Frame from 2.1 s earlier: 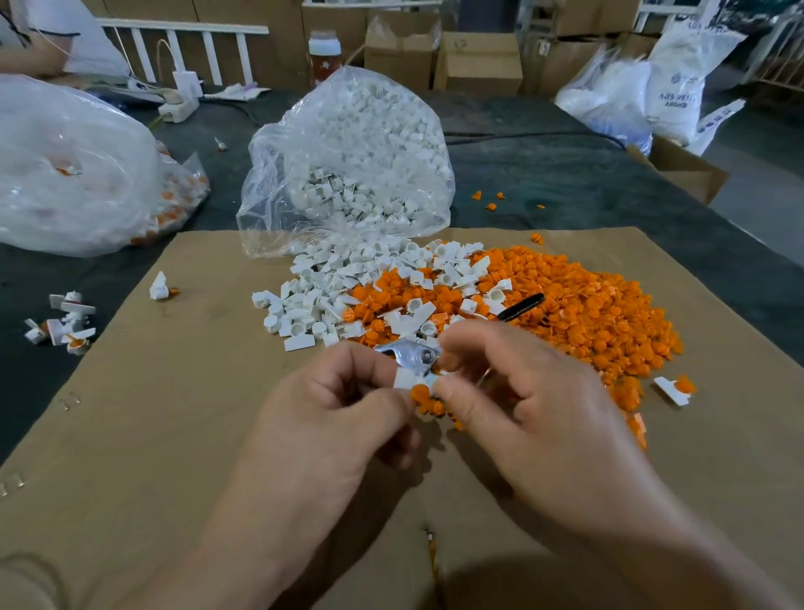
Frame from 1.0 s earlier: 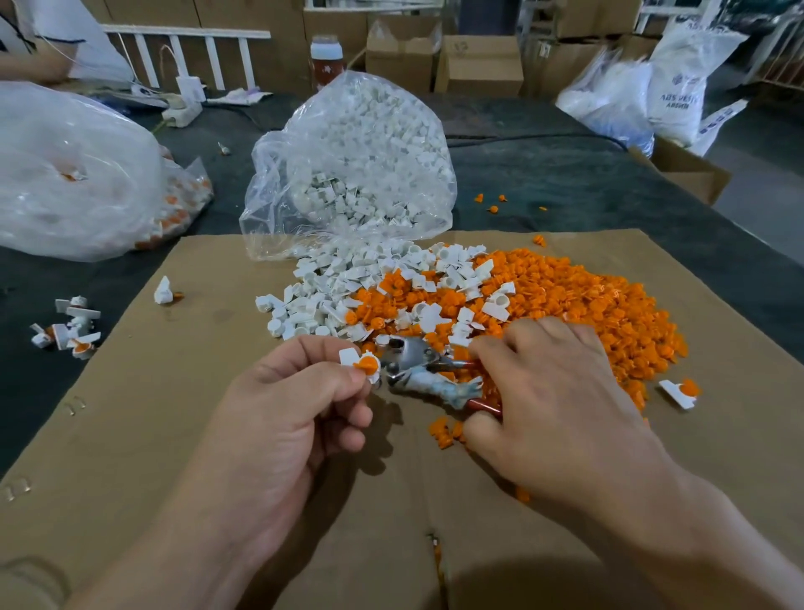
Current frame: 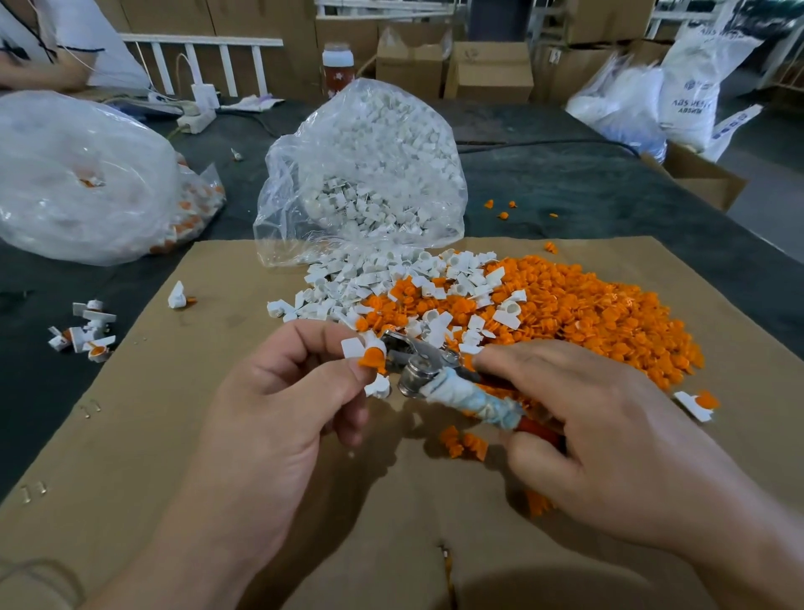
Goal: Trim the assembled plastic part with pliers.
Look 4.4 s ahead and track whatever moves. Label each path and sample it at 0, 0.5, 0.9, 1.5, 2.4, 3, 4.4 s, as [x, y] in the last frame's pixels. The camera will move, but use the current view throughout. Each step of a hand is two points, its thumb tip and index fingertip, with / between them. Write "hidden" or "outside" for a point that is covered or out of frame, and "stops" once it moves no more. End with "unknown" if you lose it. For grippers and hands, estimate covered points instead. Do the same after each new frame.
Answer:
pliers with cloth-wrapped red handle: [467, 390] [468, 394] [476, 403] [476, 384] [462, 353] stops
assembled white and orange plastic part: [366, 353] [375, 362] [382, 362] [361, 367] [438, 405] [436, 402] [18, 361]
left hand: [368, 379]/[367, 363] [385, 378]/[383, 374] [375, 382]/[388, 377] [353, 386]/[362, 384] [446, 409]/[441, 417] [434, 412]/[434, 407] [234, 302]/[243, 303]
right hand: [514, 429]/[463, 360] [509, 434]/[462, 366] [488, 437]/[486, 415] [476, 424]/[498, 377] [451, 403]/[445, 416] [445, 416]/[441, 424] [439, 440]/[433, 386]

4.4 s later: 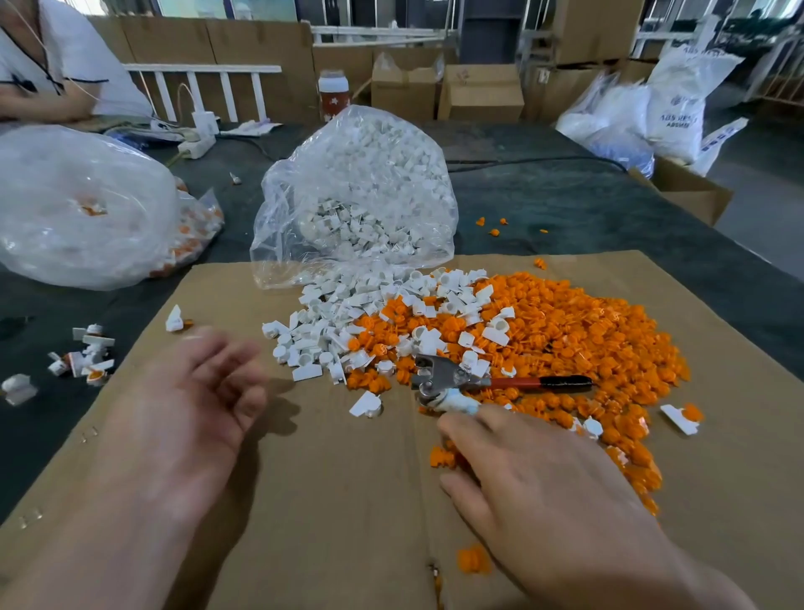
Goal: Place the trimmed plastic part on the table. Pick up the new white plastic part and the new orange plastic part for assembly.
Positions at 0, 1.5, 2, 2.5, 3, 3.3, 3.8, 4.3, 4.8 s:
white plastic part: [366, 404] [411, 404] [416, 405] [422, 403] [423, 402] [425, 397] [416, 405] [423, 421] [425, 429]
orange plastic part: hidden [462, 392] [456, 399] [452, 388] [435, 412] [435, 410] [428, 416] [428, 442] [434, 452]
left hand: [227, 326]/[237, 326] [408, 428]/[416, 389] [413, 435]/[413, 391] [422, 443]/[413, 399] [443, 448]/[422, 404] [449, 442]/[424, 400] [437, 462]/[431, 407] [429, 443]/[424, 416] [436, 470]/[434, 437]
right hand: [427, 458]/[422, 404] [463, 387]/[441, 390] [454, 387]/[443, 410] [461, 394]/[444, 391] [439, 409]/[428, 412] [443, 415]/[431, 417] [432, 420]/[423, 422] [430, 438]/[420, 409] [436, 437]/[425, 428]

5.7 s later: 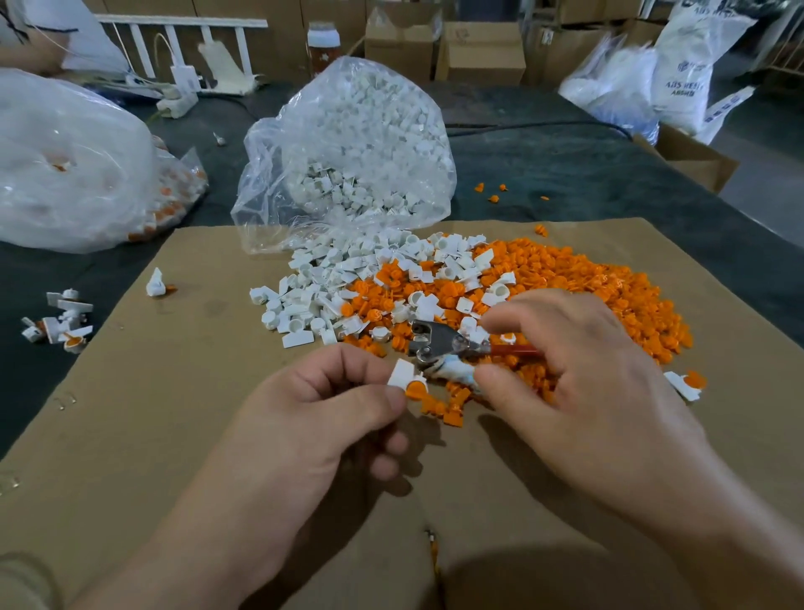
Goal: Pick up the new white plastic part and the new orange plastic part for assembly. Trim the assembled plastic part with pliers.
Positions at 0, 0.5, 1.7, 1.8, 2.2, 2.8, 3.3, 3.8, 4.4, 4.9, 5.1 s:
pliers with cloth-wrapped red handle: [467, 356] [473, 366] [466, 380] [467, 381] [466, 380] [468, 392] [457, 392] [464, 367] [469, 357] stops
white plastic part: [404, 375] [376, 360] [329, 322] [334, 323] [332, 325] [354, 332] [338, 327] [365, 361] [412, 381] [457, 415] [429, 386]
orange plastic part: [416, 391] [388, 370] [353, 341] [356, 343] [355, 346] [370, 353] [355, 350] [381, 370] [426, 388] [432, 394] [435, 397]
left hand: [427, 444]/[403, 410] [384, 383]/[387, 383] [345, 352]/[352, 358] [348, 353]/[353, 359] [344, 350]/[355, 362] [358, 355]/[372, 366] [344, 348]/[358, 358] [373, 372]/[380, 386] [432, 371]/[425, 390] [445, 423]/[447, 398] [415, 397]/[420, 402]
right hand: [475, 364]/[471, 323] [497, 400]/[483, 322] [514, 431]/[444, 350] [505, 429]/[443, 353] [509, 433]/[440, 345] [496, 433]/[458, 400] [477, 422]/[488, 426] [455, 409]/[478, 342] [435, 384]/[426, 392] [444, 404]/[464, 448] [430, 404]/[427, 409]

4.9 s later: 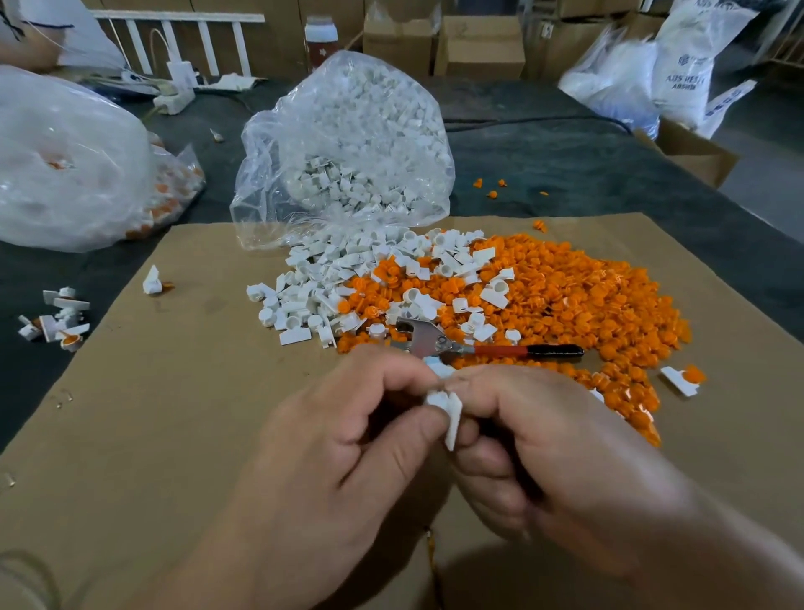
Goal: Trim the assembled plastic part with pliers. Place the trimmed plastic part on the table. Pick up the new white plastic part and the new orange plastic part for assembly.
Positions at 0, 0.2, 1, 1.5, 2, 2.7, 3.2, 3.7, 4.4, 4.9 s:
white plastic part: [447, 413] [419, 384] [184, 315] [105, 292] stops
orange plastic part: [425, 392] [428, 395] [180, 320] [103, 297] hidden hidden hidden hidden hidden hidden
white plastic part: hidden hidden hidden hidden [333, 360] [372, 363] [375, 357] [397, 377] [412, 387] [409, 384]
orange plastic part: hidden hidden [392, 425] [392, 425] [412, 403] [444, 368] [437, 364] [450, 365] [430, 381] [424, 384]
left hand: [440, 420]/[443, 395] [410, 394]/[416, 399] unknown
right hand: [440, 401]/[460, 445] [425, 401]/[423, 406] [399, 433]/[395, 349] [376, 439]/[380, 366] [414, 427]/[410, 423] [430, 379]/[418, 359] [452, 359]/[419, 355] [458, 354]/[427, 354] [432, 374]/[413, 371] [425, 385]/[400, 378]

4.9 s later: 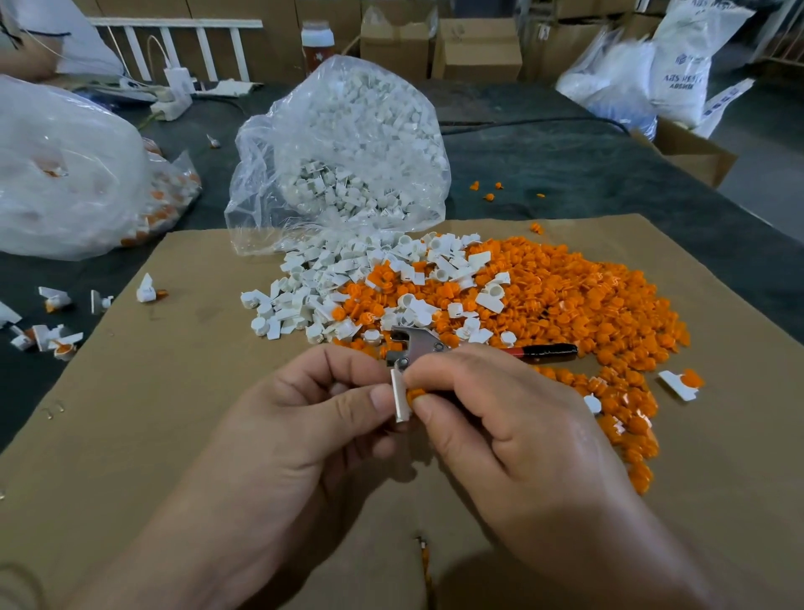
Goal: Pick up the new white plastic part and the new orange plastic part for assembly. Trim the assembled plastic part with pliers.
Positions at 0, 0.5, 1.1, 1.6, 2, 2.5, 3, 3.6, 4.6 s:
pliers with cloth-wrapped red handle: [430, 343] [430, 343] [430, 343] [430, 343] [430, 343] [451, 376] [462, 372] [443, 383] [445, 386]
white plastic part: [400, 394] [396, 380] [397, 392] [400, 402] [391, 394] [339, 362] [339, 359] [324, 338] [339, 346]
orange plastic part: [415, 395] [414, 402] [413, 410] [416, 424] [409, 407] [349, 368] [349, 365] [337, 348] [349, 359]
left hand: [418, 432]/[395, 394] [414, 411]/[409, 381] [408, 419]/[413, 390] [412, 436]/[424, 406] [417, 438]/[404, 406] [356, 398]/[350, 383] [367, 403]/[351, 381] [341, 386]/[334, 356] [351, 374]/[347, 363]
right hand: [416, 395]/[391, 388] [408, 403]/[392, 398] [417, 405]/[400, 379] [418, 410]/[414, 395] [432, 381]/[424, 354] [452, 430]/[452, 329] [470, 392]/[458, 335] [478, 424]/[456, 360] [475, 432]/[445, 356]

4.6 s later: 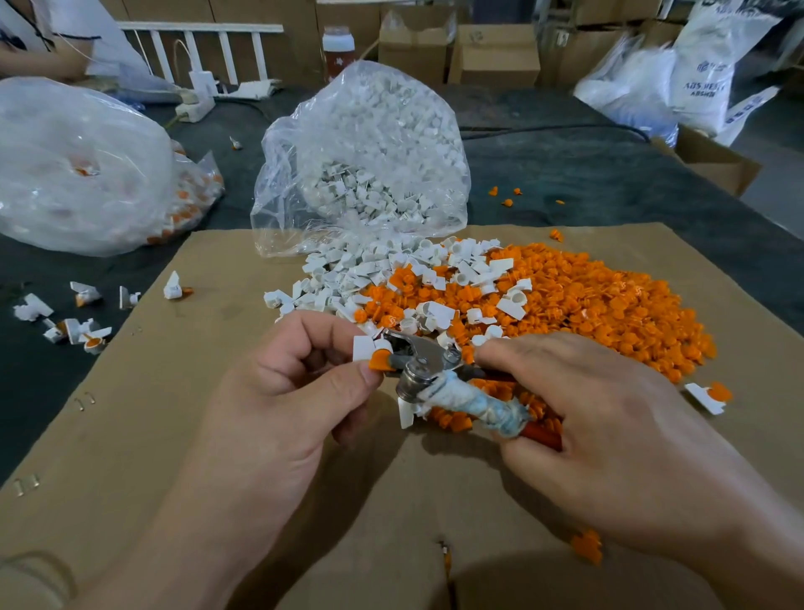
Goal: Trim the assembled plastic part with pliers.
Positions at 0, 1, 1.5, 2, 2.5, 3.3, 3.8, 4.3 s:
pliers with cloth-wrapped red handle: [472, 391] [478, 404] [482, 381] [465, 351] stops
white plastic part: [368, 348] [373, 354] [367, 364] [421, 392] [446, 405] [451, 409] [292, 318] [191, 319]
orange plastic part: [379, 361] [386, 366] [379, 374] [434, 403] hidden hidden [307, 315] [182, 311]
left hand: [379, 376]/[376, 365] [374, 379]/[380, 375] [366, 388]/[369, 390] [428, 402]/[423, 403] [446, 411]/[437, 414] [434, 414]/[441, 416] [294, 332]/[284, 346] [260, 314]/[266, 306]
right hand: [501, 438]/[470, 361] [498, 433]/[503, 437] [471, 422]/[500, 360] [442, 406]/[442, 402] [446, 402]/[450, 435] [448, 414]/[461, 457] [479, 443]/[524, 437] [466, 463]/[478, 454]

